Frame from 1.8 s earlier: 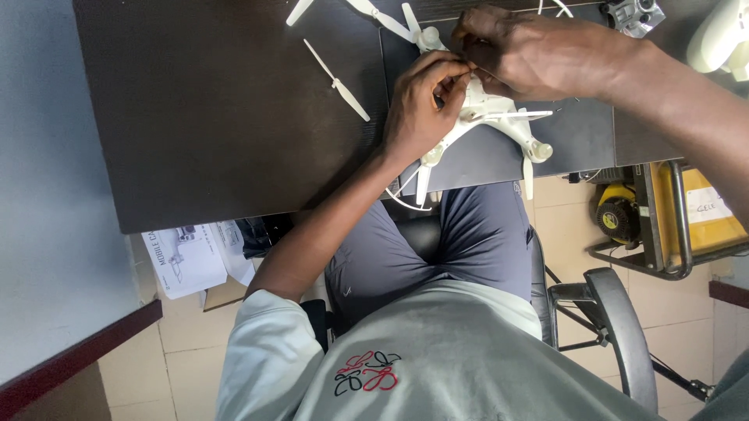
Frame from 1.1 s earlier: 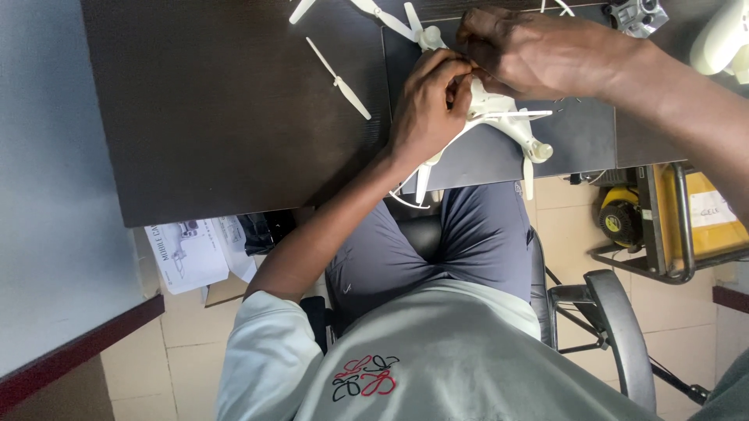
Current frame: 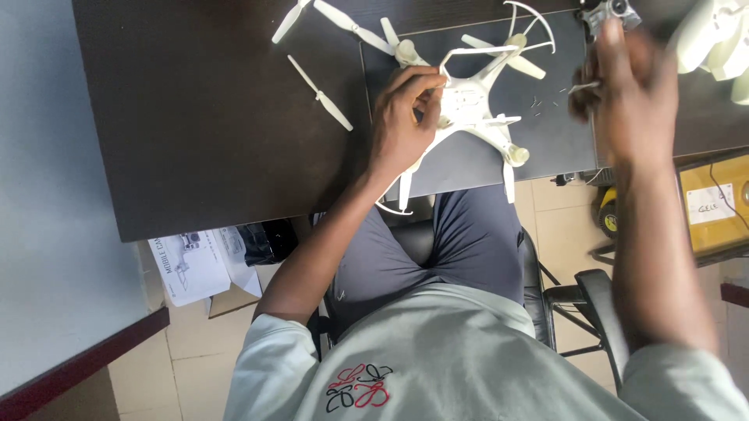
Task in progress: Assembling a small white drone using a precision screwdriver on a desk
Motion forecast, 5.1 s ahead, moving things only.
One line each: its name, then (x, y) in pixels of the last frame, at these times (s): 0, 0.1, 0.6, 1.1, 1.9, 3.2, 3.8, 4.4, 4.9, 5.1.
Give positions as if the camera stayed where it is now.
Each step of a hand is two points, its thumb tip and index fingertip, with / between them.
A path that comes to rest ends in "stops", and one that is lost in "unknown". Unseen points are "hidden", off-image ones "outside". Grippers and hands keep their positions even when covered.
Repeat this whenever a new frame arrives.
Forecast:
white quadcopter drone: (461, 105) (462, 105) (463, 103) (465, 99) (463, 100) (478, 100) stops
black precision screwdriver: (589, 87) (603, 109) (599, 181) (589, 188) (575, 197) (569, 128) (599, 148) stops
left hand: (437, 90)/(447, 83) (448, 88)/(447, 84) (436, 81)/(436, 95) (444, 79)/(439, 92) (441, 79)/(428, 98) (508, 99)/(516, 77) (530, 108)/(537, 87) (539, 115)/(554, 96) (544, 125)/(549, 105) (550, 132)/(554, 124)
right hand: (611, 21)/(599, 73) (635, 73)/(607, 124) (603, 186)/(594, 213) (594, 192)/(585, 218) (579, 199)/(571, 226) (560, 130)/(573, 123) (597, 147)/(606, 146) (594, 151)/(605, 149) (600, 148)/(607, 141) (601, 153)/(599, 138)

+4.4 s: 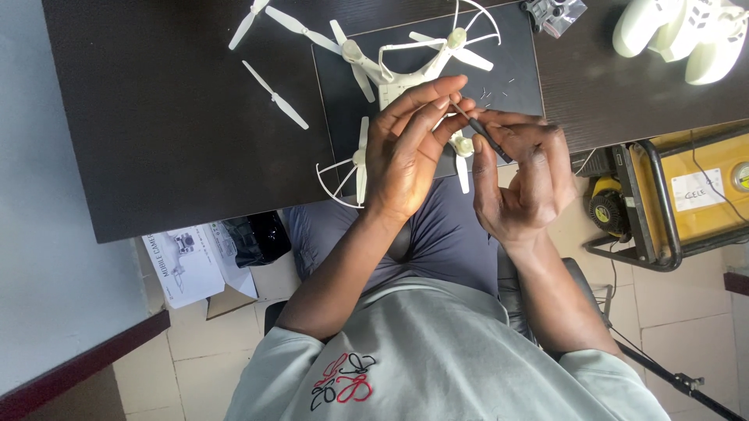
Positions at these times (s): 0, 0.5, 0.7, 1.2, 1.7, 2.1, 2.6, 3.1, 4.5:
black precision screwdriver: (485, 133) (493, 135) (494, 135) (494, 135) (491, 137) (472, 141) (482, 151) (472, 160) (438, 68)
left hand: (444, 104)/(458, 85) (445, 113)/(453, 94) (446, 119)/(452, 112) (439, 125)/(434, 97) (441, 126)/(433, 106) (435, 131)/(420, 120) (444, 143)/(419, 124) (454, 163)/(431, 146) (419, 74)/(406, 15)
right hand: (481, 135)/(492, 133) (492, 132)/(499, 125) (496, 137)/(498, 123) (496, 140)/(499, 128) (494, 137)/(496, 126) (474, 146)/(485, 138) (470, 149)/(466, 134) (463, 169)/(476, 160) (448, 74)/(440, 63)

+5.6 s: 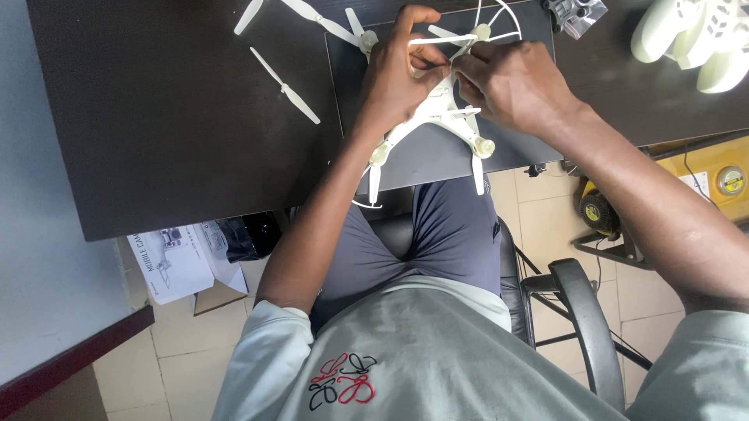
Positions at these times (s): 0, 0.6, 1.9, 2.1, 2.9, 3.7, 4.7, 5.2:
black precision screwdriver: (459, 67) (459, 66) hidden hidden (462, 70) (473, 82) stops
left hand: (444, 73)/(438, 22) (445, 71)/(439, 24) (428, 60)/(435, 67) (437, 63)/(435, 73) (439, 66)/(439, 72) (439, 68)/(444, 68) (442, 72)/(449, 67) (444, 73)/(450, 68)

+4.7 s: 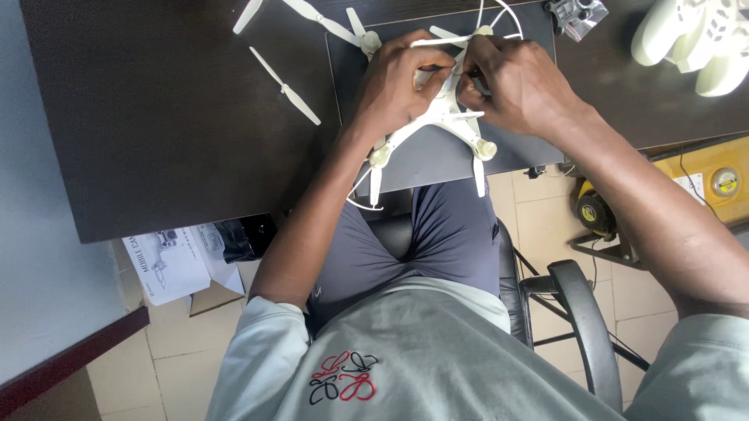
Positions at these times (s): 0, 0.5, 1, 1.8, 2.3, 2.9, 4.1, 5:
black precision screwdriver: (477, 81) (479, 78) (480, 74) (482, 78) (492, 61) (530, 91) (523, 81) (537, 121)
left hand: (445, 71)/(452, 66) (446, 72)/(453, 67) (449, 70)/(452, 67) (445, 70)/(452, 67) (448, 69)/(452, 68) (448, 73)/(450, 68) (433, 80)/(442, 71) (513, 143)/(523, 122)
right hand: (474, 83)/(475, 68) (474, 80)/(473, 68) (469, 71)/(469, 61) (477, 79)/(478, 65) (473, 63)/(477, 60) (530, 94)/(523, 90) (513, 88)/(513, 79) (512, 132)/(505, 128)

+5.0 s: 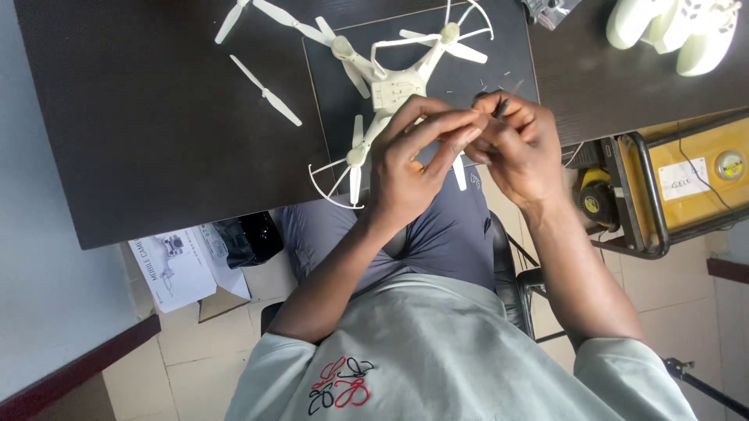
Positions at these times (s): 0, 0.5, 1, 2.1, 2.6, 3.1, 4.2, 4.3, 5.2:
black precision screwdriver: (500, 109) (496, 138) (512, 93) (467, 83) (463, 65) (459, 68) (467, 69) (467, 70) (475, 59)
left hand: (470, 130)/(475, 109) (458, 156)/(468, 144) (405, 81)/(415, 71) (415, 80)/(415, 77) (425, 68)/(426, 63) (423, 67)/(426, 65) (413, 63)/(412, 63) (416, 62)/(414, 61) (419, 73)/(430, 52)
right hand: (477, 121)/(471, 118) (466, 148)/(462, 146) (517, 100)/(504, 77) (462, 84)/(457, 79) (457, 64)/(450, 62) (453, 70)/(448, 64) (469, 66)/(463, 63) (467, 68)/(462, 66) (469, 59)/(456, 66)

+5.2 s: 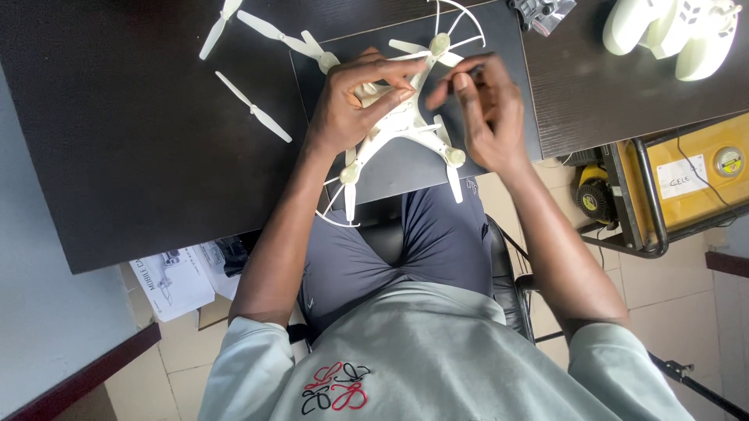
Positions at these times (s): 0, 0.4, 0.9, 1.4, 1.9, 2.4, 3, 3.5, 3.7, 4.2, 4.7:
white quadcopter drone: (394, 111) (395, 113) (392, 110) (386, 113) (385, 112) (385, 114) (386, 115) (388, 117) (388, 117) (388, 117) (379, 115)
black precision screwdriver: (468, 76) (456, 101) (437, 94) (431, 97) (421, 99) (422, 100) (440, 93) (481, 89) (489, 89) (481, 75) (375, 59)
left hand: (410, 90)/(421, 69) (413, 91)/(397, 10) (407, 81)/(391, 46) (398, 80)/(391, 53) (389, 101)/(392, 82) (406, 94)/(409, 76) (410, 91)/(408, 91) (396, 98)/(402, 92) (364, 104)/(366, 100) (343, 96)/(340, 105) (346, 95)/(346, 99)
right hand: (461, 76)/(449, 83) (417, 97)/(419, 93) (421, 84)/(424, 76) (416, 85)/(415, 76) (416, 95)/(417, 71) (416, 92)/(416, 74) (418, 86)/(423, 84) (504, 65)/(479, 65) (516, 80)/(497, 86) (500, 74)/(463, 63) (361, 91)/(369, 57)

